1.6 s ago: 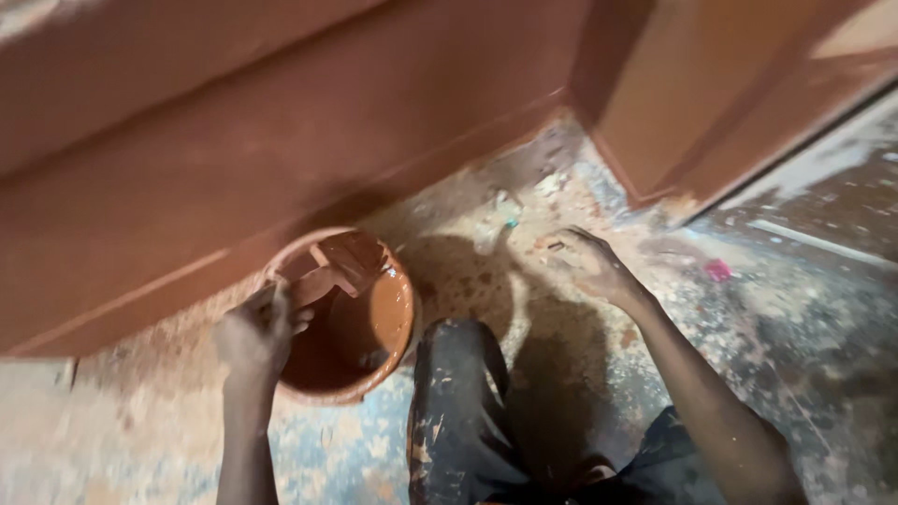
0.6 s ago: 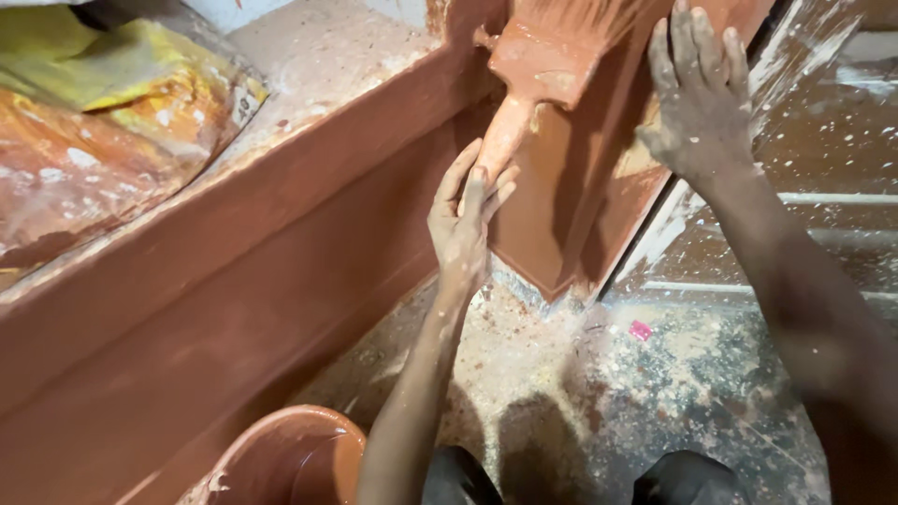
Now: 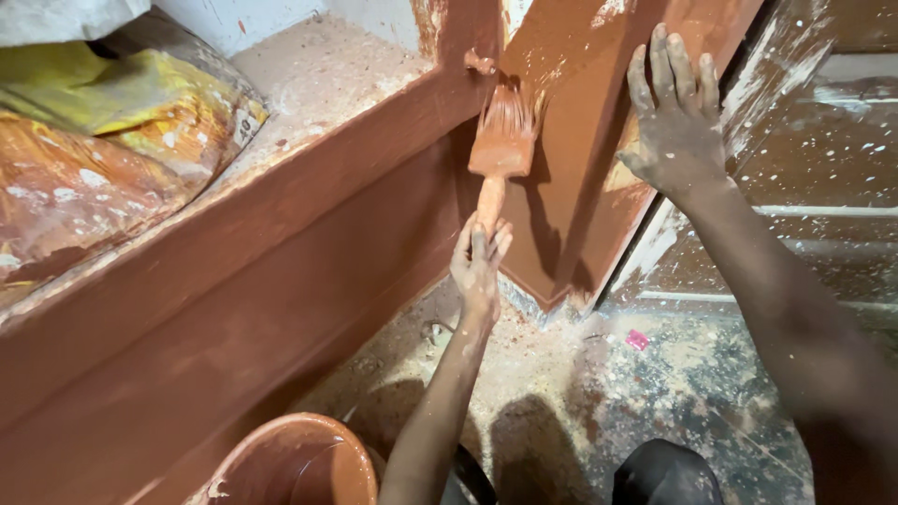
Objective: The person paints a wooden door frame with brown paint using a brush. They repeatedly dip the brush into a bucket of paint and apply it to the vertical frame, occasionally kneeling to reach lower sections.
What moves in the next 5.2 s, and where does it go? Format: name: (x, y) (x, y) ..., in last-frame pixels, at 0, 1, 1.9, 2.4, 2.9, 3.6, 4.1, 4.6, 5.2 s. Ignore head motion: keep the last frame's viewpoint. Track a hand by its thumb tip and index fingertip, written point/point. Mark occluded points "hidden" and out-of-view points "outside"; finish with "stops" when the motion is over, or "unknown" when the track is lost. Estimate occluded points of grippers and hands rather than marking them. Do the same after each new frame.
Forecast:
wide paintbrush: (500, 163) (511, 122) (542, 8) (517, 126) outside (499, 52) outside (547, 20) (533, 60)
left hand: (475, 232)/(480, 214) (464, 190)/(472, 170) (458, 41)/(479, 21) (455, 154)/(472, 155) outside (440, 72)/(474, 66) (466, 66)/(486, 62) (444, 62)/outside (441, 120)/(384, 36)
right hand: (617, 150)/(643, 54) (625, 147)/(656, 29) (664, 108)/outside (666, 116)/(694, 8) (658, 124)/(673, 25) (544, 211)/(537, 140) (558, 134)/(522, 38) (563, 96)/(540, 59) (564, 114)/(527, 83)

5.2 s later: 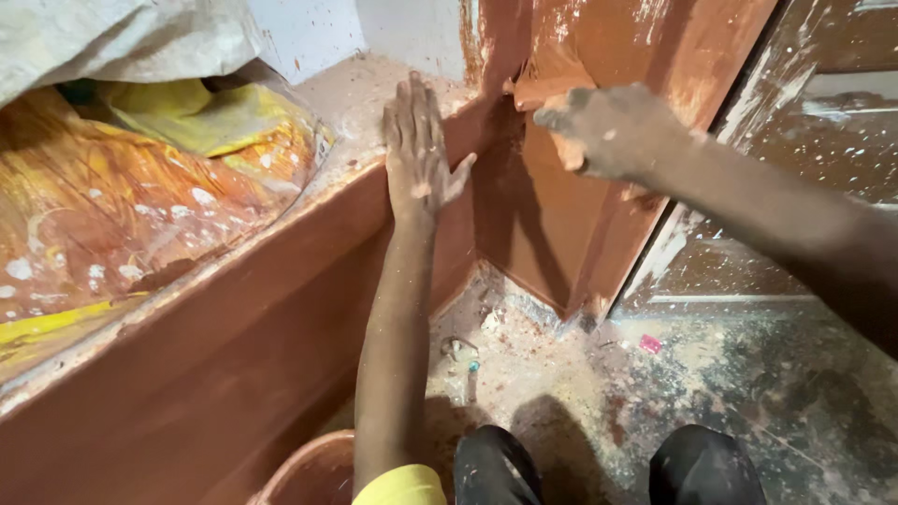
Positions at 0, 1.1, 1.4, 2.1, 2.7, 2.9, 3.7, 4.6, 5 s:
wide paintbrush: (553, 98) (529, 39) (557, 39) (562, 70) (560, 100) (560, 121) (559, 123) (550, 138) (591, 83)
left hand: (470, 152)/(424, 85) (464, 157)/(470, 106) (465, 151)/(459, 94) (457, 177)/(484, 128) (449, 174)/(481, 131) (453, 177)/(483, 130) (457, 186)/(478, 138) (455, 183)/(474, 139) (455, 178)/(473, 134)
right hand: (581, 140)/(548, 117) (551, 72)/(516, 23) (547, 59)/(544, 8) (557, 78)/(573, 80) (562, 131)/(572, 104) (559, 144)/(568, 119) (564, 160)/(539, 140) (557, 139)/(559, 121) (576, 77)/(572, 56)

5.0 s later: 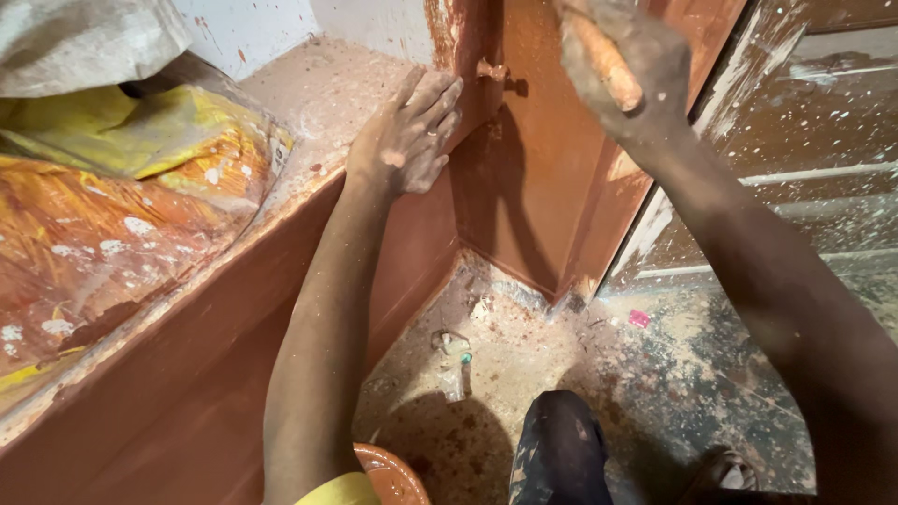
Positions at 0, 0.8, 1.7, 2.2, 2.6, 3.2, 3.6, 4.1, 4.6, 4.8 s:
wide paintbrush: (595, 45) (549, 92) (631, 10) outside (612, 125) (607, 232) (499, 405) outside outside outside
left hand: (443, 158)/(458, 107) (442, 148)/(455, 95) (455, 146)/(460, 62) (451, 137)/(454, 49) (449, 134)/(453, 49) (487, 240)/(478, 194) (388, 488)/(364, 473) outside outside outside
right hand: (578, 40)/(571, 14) (557, 92)/(536, 65) outside (678, 11)/outside (639, 147)/(605, 122) (609, 256)/(586, 236) (519, 397)/(502, 397) outside outside outside

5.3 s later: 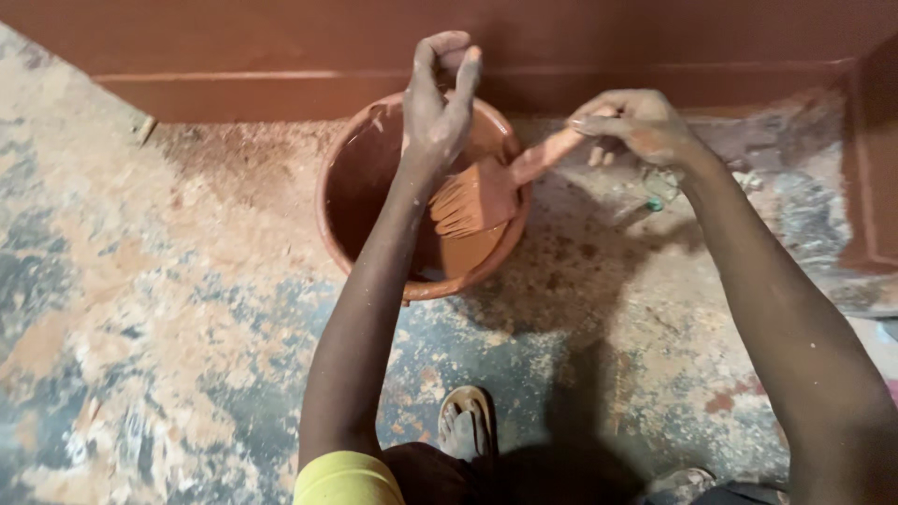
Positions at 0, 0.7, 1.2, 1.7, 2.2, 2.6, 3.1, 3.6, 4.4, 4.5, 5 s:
wide paintbrush: (505, 180) (688, 98) (743, 1) hidden hidden hidden hidden hidden hidden hidden hidden
left hand: (475, 58)/(462, 43) (683, 125)/(680, 54) (709, 46)/outside outside unknown
right hand: (577, 126)/(571, 122) (739, 67)/(732, 61) (730, 15)/outside unknown

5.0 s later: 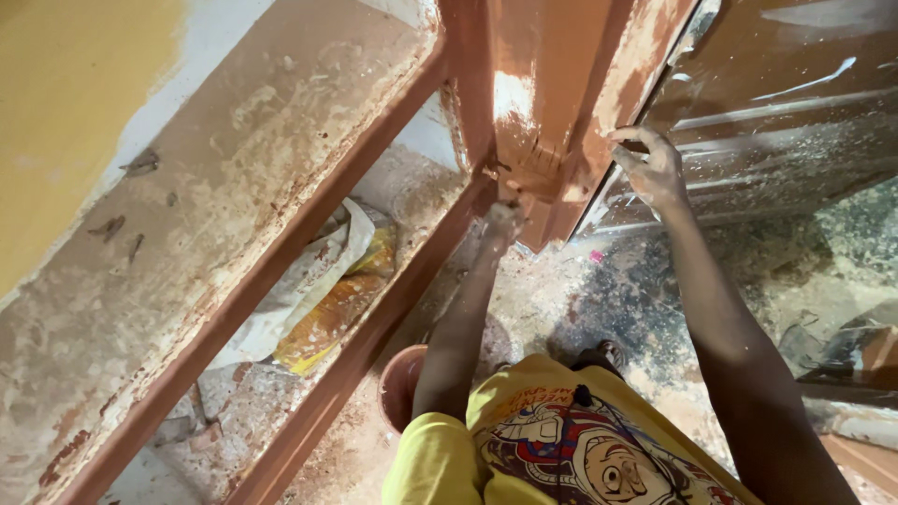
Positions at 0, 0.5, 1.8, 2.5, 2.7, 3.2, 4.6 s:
wide paintbrush: (528, 182) (556, 103) (514, 94) (486, 94) (500, 113) (497, 140) (492, 132)
left hand: (518, 202)/(518, 201) (536, 139)/(538, 135) (498, 144)/(507, 148) (466, 141)/(474, 135) (479, 157)/(485, 151) (472, 170)/(482, 162) (494, 178)/(487, 179)
right hand: (613, 154)/(615, 139) (645, 136)/(641, 118) (595, 153)/(592, 141) (558, 179)/(555, 167) (548, 177)/(545, 167) (554, 186)/(554, 176) (509, 179)/(515, 172)

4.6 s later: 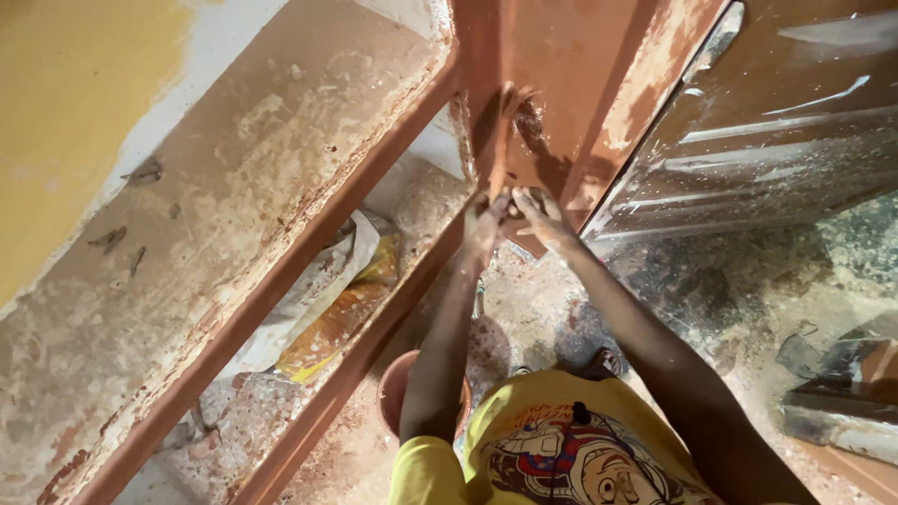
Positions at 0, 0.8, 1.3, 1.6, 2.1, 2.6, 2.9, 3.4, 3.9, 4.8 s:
wide paintbrush: (502, 146) (500, 182) (478, 117) (499, 176) (489, 124) (486, 139) (478, 117) (513, 158) (520, 160) (507, 184)
left hand: (503, 194)/(496, 193) (465, 208)/(478, 218) (431, 200)/(455, 213) (436, 208)/(457, 217) (437, 201)/(456, 209) (433, 206)/(450, 208) (460, 204)/(471, 207) (465, 218)/(469, 222) (478, 205)/(480, 206) (523, 209)/(524, 203)
right hand: (519, 195)/(525, 186) (491, 194)/(500, 197) (473, 167)/(472, 155) (482, 183)/(481, 190) (480, 165)/(485, 155) (480, 163)/(478, 158) (479, 168)/(482, 148) (540, 195)/(549, 177) (529, 198)/(539, 171) (541, 233)/(539, 204)

